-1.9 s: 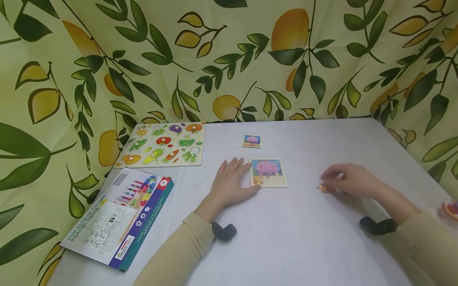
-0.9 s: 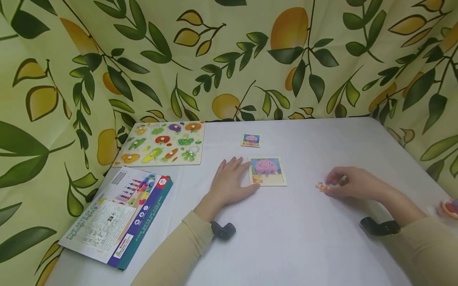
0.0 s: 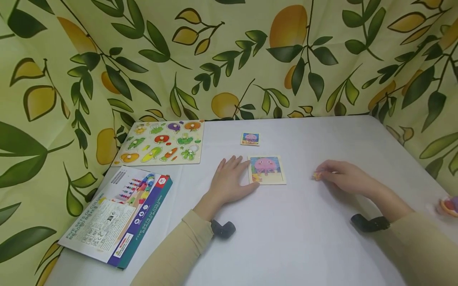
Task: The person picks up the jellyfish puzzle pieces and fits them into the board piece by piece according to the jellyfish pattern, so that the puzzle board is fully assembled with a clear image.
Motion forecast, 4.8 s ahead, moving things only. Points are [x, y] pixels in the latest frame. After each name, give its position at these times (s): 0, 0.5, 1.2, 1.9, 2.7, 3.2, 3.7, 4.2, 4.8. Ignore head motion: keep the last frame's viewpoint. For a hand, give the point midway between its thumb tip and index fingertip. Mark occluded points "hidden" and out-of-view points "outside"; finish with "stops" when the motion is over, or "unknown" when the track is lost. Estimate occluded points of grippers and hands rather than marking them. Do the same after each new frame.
orange and pink jigsaw piece: [316, 176] [311, 173] [301, 175] [289, 176] [279, 176] [274, 176] [270, 177] [267, 177] [264, 177]
right hand: [322, 175] [315, 170] [307, 174] [297, 175] [287, 176] [282, 176] [279, 176] [276, 176] [273, 176]

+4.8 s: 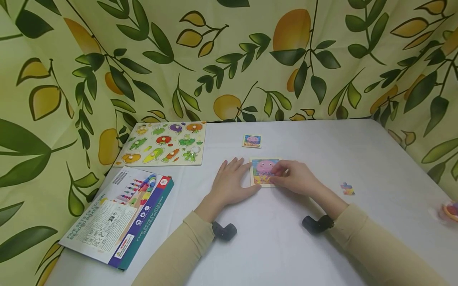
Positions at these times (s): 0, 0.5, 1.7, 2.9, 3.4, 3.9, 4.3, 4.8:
right hand: [275, 178] [274, 179] [281, 177] [303, 176] [313, 176] [325, 176] [334, 176] [347, 178]

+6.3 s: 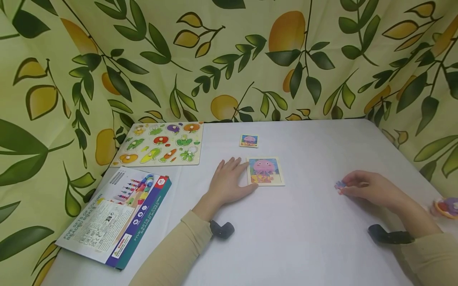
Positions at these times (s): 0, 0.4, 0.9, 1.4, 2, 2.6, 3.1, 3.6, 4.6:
blue and orange jigsaw piece: [341, 187] [336, 185] [330, 182] [319, 182] [305, 179] [298, 179] [291, 177] [285, 175] [277, 177]
right hand: [345, 188] [342, 185] [333, 185] [323, 186] [308, 184] [300, 184] [292, 182] [289, 177] [283, 176]

